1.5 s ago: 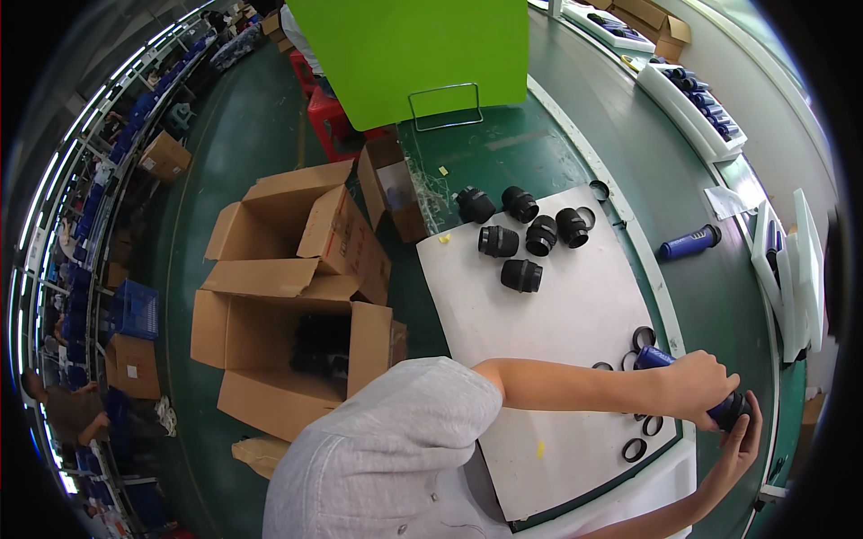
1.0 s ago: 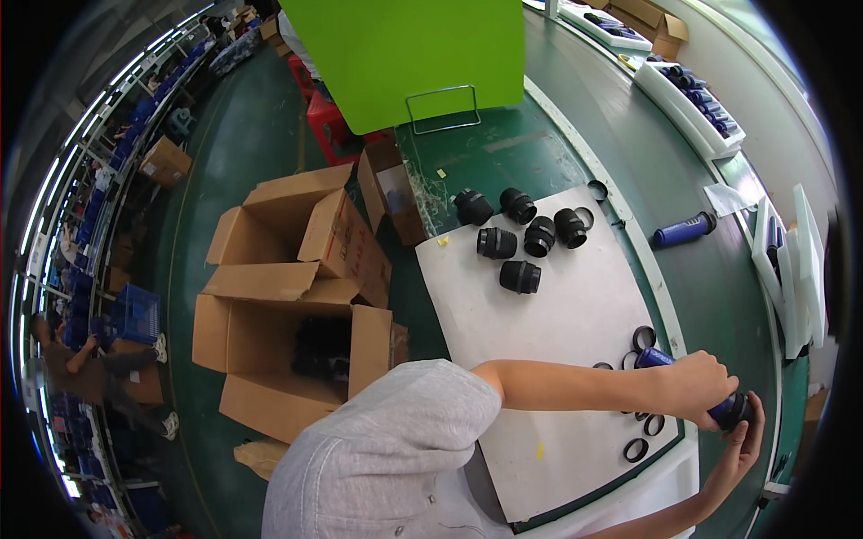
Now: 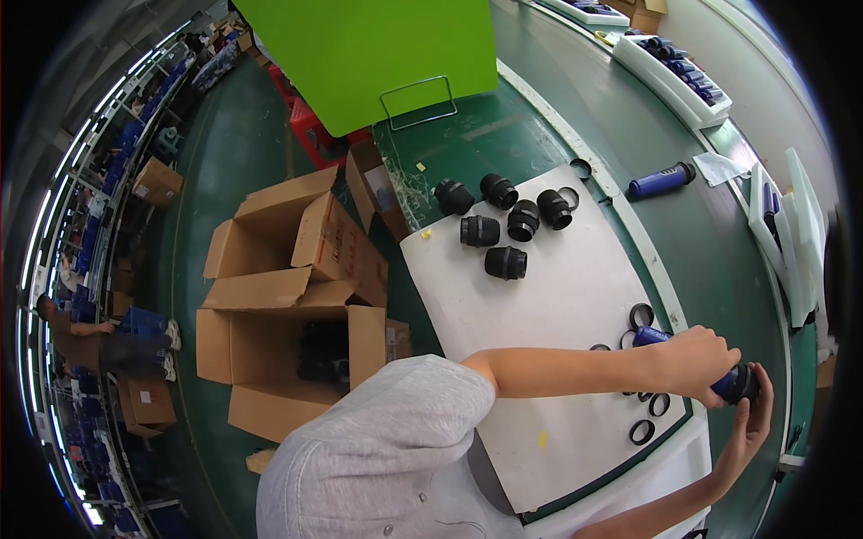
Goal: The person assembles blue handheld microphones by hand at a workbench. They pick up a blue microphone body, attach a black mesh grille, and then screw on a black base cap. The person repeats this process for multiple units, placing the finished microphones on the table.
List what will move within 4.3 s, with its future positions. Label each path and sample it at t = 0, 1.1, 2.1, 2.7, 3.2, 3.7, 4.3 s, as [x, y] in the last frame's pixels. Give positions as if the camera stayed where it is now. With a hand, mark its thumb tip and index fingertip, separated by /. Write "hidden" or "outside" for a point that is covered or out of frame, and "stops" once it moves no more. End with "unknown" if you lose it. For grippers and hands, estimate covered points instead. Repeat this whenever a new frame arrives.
black mesh microphone grille: [742, 384] [743, 384] [738, 390] [731, 393] [737, 395] [741, 403] [747, 416]
left hand: [707, 407]/[711, 367] [705, 397]/[721, 359] [701, 398]/[716, 362] [696, 400]/[711, 366] [700, 402]/[719, 366] [704, 413]/[722, 371] [705, 422]/[725, 384]
right hand: [748, 397]/[758, 367] [734, 394]/[752, 366] [738, 392]/[744, 372] [740, 374]/[730, 380] [740, 395]/[746, 376] [734, 416]/[750, 387] [748, 420]/[754, 399]

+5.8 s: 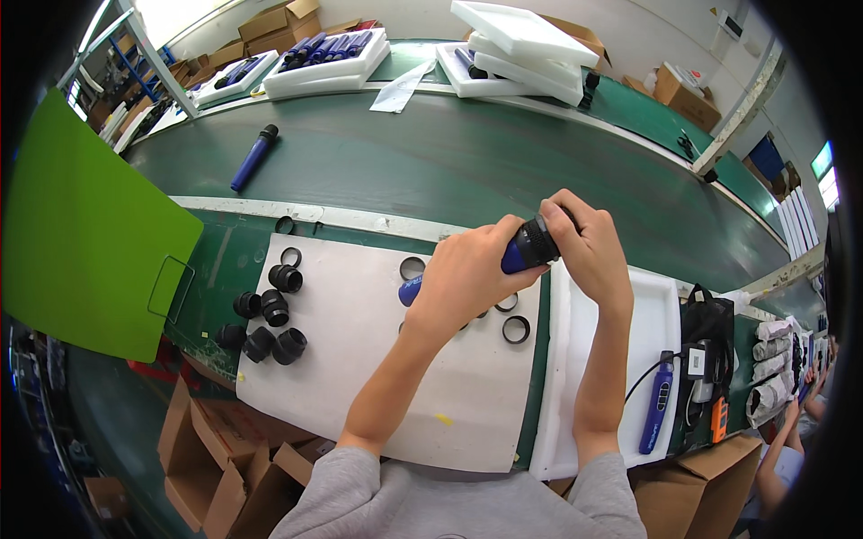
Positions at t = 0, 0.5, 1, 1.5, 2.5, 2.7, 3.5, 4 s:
right hand: [546, 209]/[544, 216] [546, 226]/[545, 224] [547, 220]/[547, 226] [553, 244]/[551, 211] [566, 245]/[563, 215] [551, 232]/[558, 225] [556, 221]/[565, 230] [569, 240]/[567, 226]

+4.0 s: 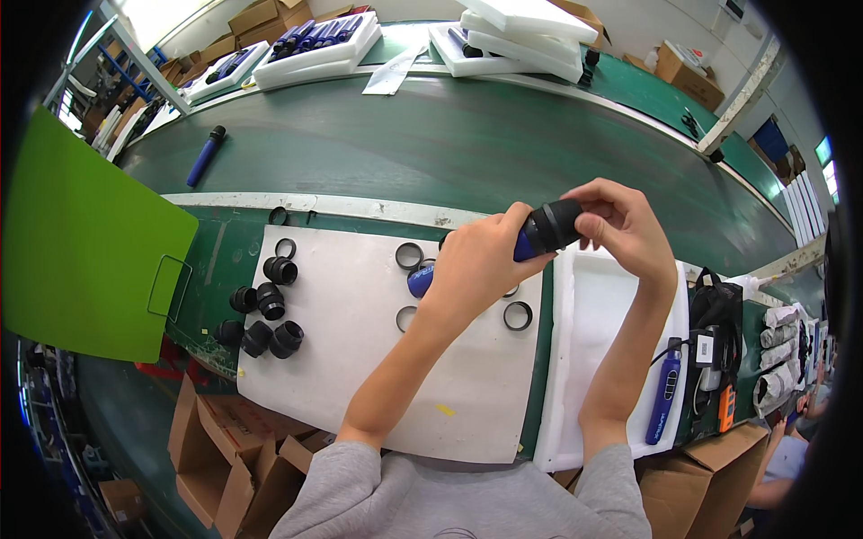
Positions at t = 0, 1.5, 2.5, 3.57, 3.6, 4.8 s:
blue microphone body: [472, 259] [487, 250] [449, 236] [425, 242] [427, 239] [529, 271]
black mesh microphone grille: [557, 224] [564, 211] [527, 188] [505, 205] [507, 205] [592, 228]
left hand: [547, 257]/[522, 223] [551, 256]/[526, 222] [517, 231]/[491, 199] [499, 243]/[476, 214] [501, 244]/[478, 214] [554, 306]/[544, 291]
right hand: [570, 221]/[568, 206] [575, 210]/[564, 187] [531, 185]/[524, 173] [508, 189]/[507, 190] [507, 185]/[507, 185] [602, 213]/[568, 147]

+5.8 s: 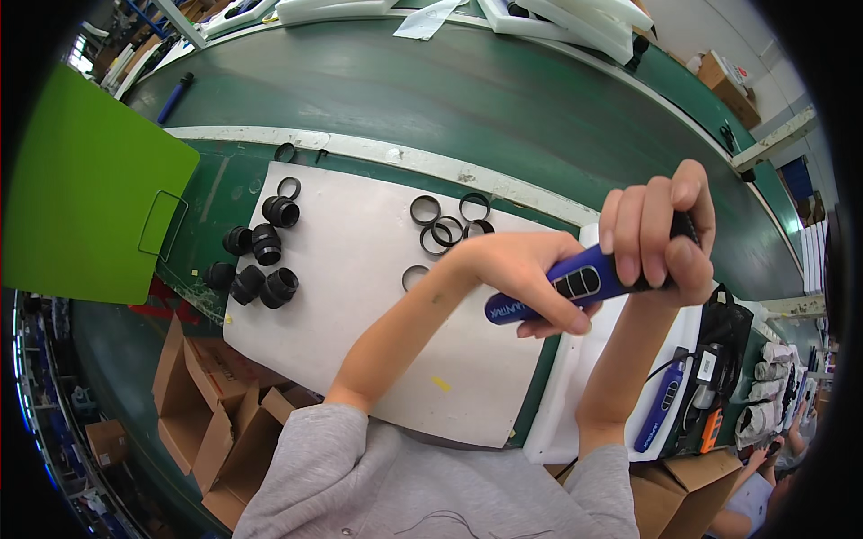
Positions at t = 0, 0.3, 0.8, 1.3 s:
blue microphone body: [570, 283] [581, 239] [524, 154] [564, 137]
black mesh microphone grille: [666, 245] [647, 219] [495, 64] [567, 95]
left hand: [586, 323]/[572, 308] [595, 273]/[581, 254] [524, 135]/[536, 135] [532, 151]/[521, 137]
right hand: [675, 227]/[665, 173] [671, 167]/[649, 126] [528, 187]/[536, 164] [554, 149]/[574, 160]

